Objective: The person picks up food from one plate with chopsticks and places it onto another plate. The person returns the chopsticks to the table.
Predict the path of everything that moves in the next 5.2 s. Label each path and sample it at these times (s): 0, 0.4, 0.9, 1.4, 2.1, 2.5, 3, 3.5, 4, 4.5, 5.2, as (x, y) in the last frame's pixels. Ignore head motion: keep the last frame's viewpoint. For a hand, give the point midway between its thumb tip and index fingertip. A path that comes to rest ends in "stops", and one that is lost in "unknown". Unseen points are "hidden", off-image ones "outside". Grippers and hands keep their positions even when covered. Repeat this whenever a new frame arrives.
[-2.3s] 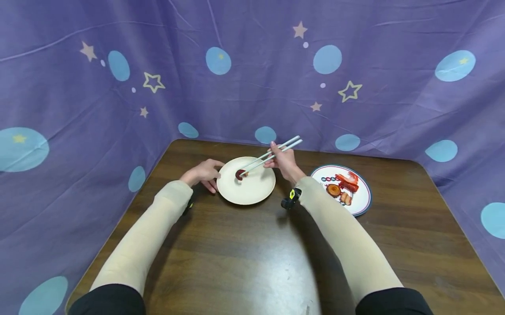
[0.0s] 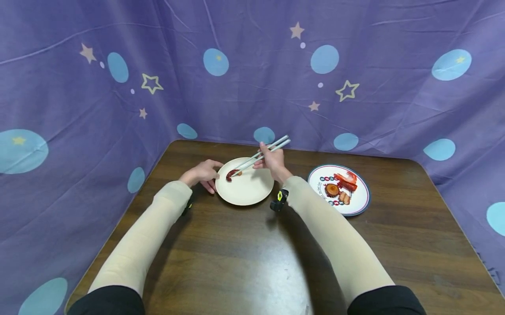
pair of pale green chopsticks: (262, 155) (265, 153) (270, 152) (275, 152) (285, 151) (295, 153) (307, 156) (315, 158) (325, 160) (334, 161) (352, 165)
right hand: (254, 147) (257, 145) (264, 144) (270, 143) (279, 141) (289, 143) (302, 147) (310, 148) (319, 151) (329, 152) (346, 155)

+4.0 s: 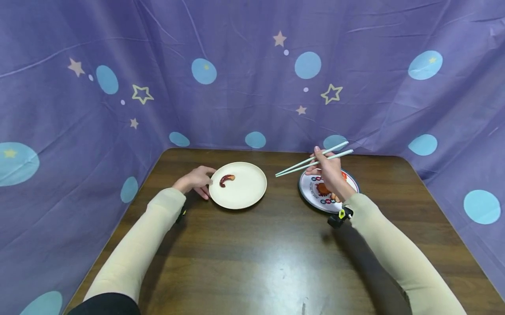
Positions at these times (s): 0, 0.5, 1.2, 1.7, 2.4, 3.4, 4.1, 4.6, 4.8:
pair of pale green chopsticks: (313, 161) (322, 162) (339, 165) (350, 166) (362, 171) (368, 178) (366, 179) stops
right hand: (307, 152) (317, 153) (333, 155) (344, 157) (355, 163) (359, 170) stops

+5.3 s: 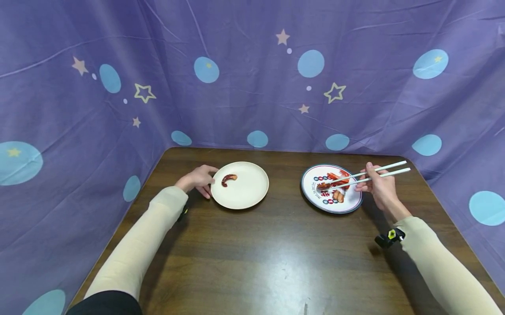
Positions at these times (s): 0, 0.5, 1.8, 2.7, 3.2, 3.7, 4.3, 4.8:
pair of pale green chopsticks: (366, 177) (366, 175) (365, 165) (359, 160) (358, 158) (354, 158) (350, 159) (345, 158)
round orange-brown abalone piece: (323, 186) (324, 184) (326, 177) (323, 175) (321, 173) (317, 172) (314, 172) (308, 172)
right hand: (359, 168) (360, 165) (357, 156) (353, 153) (350, 151) (346, 151) (343, 151) (338, 150)

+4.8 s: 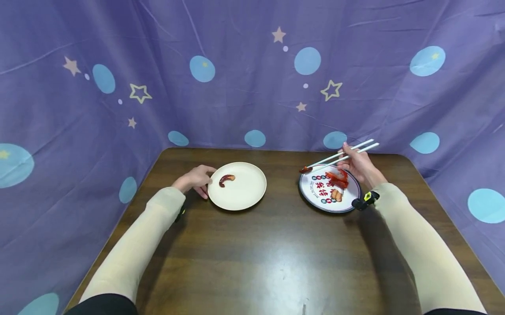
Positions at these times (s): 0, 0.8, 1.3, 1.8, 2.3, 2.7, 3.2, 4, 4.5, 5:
pair of pale green chopsticks: (342, 157) (328, 153) (322, 152) (314, 152) (307, 153) (300, 153) (294, 155) (285, 156) (282, 156) (278, 157)
round orange-brown abalone piece: (305, 171) (294, 167) (288, 166) (281, 166) (274, 167) (268, 168) (262, 171) (253, 171) (250, 171) (246, 171)
right hand: (336, 148) (324, 145) (318, 143) (310, 143) (303, 143) (296, 144) (289, 146) (279, 148) (276, 148) (272, 148)

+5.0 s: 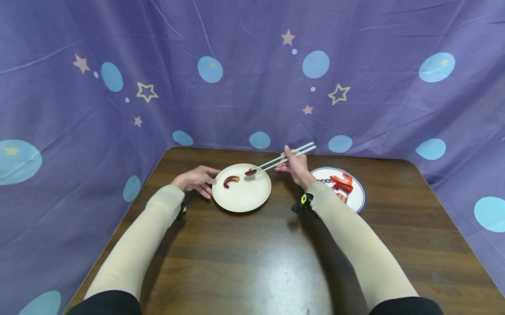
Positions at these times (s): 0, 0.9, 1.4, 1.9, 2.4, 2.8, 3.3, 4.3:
pair of pale green chopsticks: (283, 159) (277, 161) (275, 161) (275, 160) (277, 159) (280, 158) (281, 159) (293, 161)
right hand: (278, 150) (271, 152) (269, 152) (268, 152) (270, 151) (273, 150) (274, 152) (289, 151)

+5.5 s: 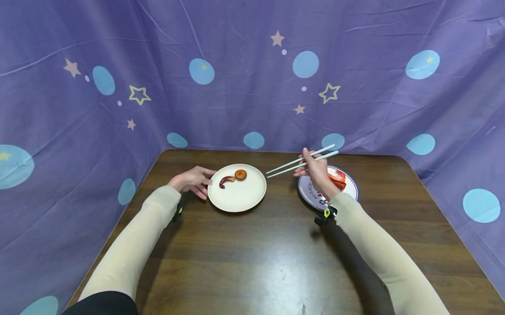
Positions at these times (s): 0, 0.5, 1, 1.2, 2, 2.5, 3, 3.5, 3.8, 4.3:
pair of pale green chopsticks: (302, 162) (308, 163) (311, 163) (314, 163) (327, 162) (334, 162) (347, 163) (365, 165) (375, 167) (384, 170)
right hand: (296, 153) (302, 154) (305, 155) (308, 154) (322, 152) (329, 153) (343, 153) (359, 157) (367, 159) (377, 162)

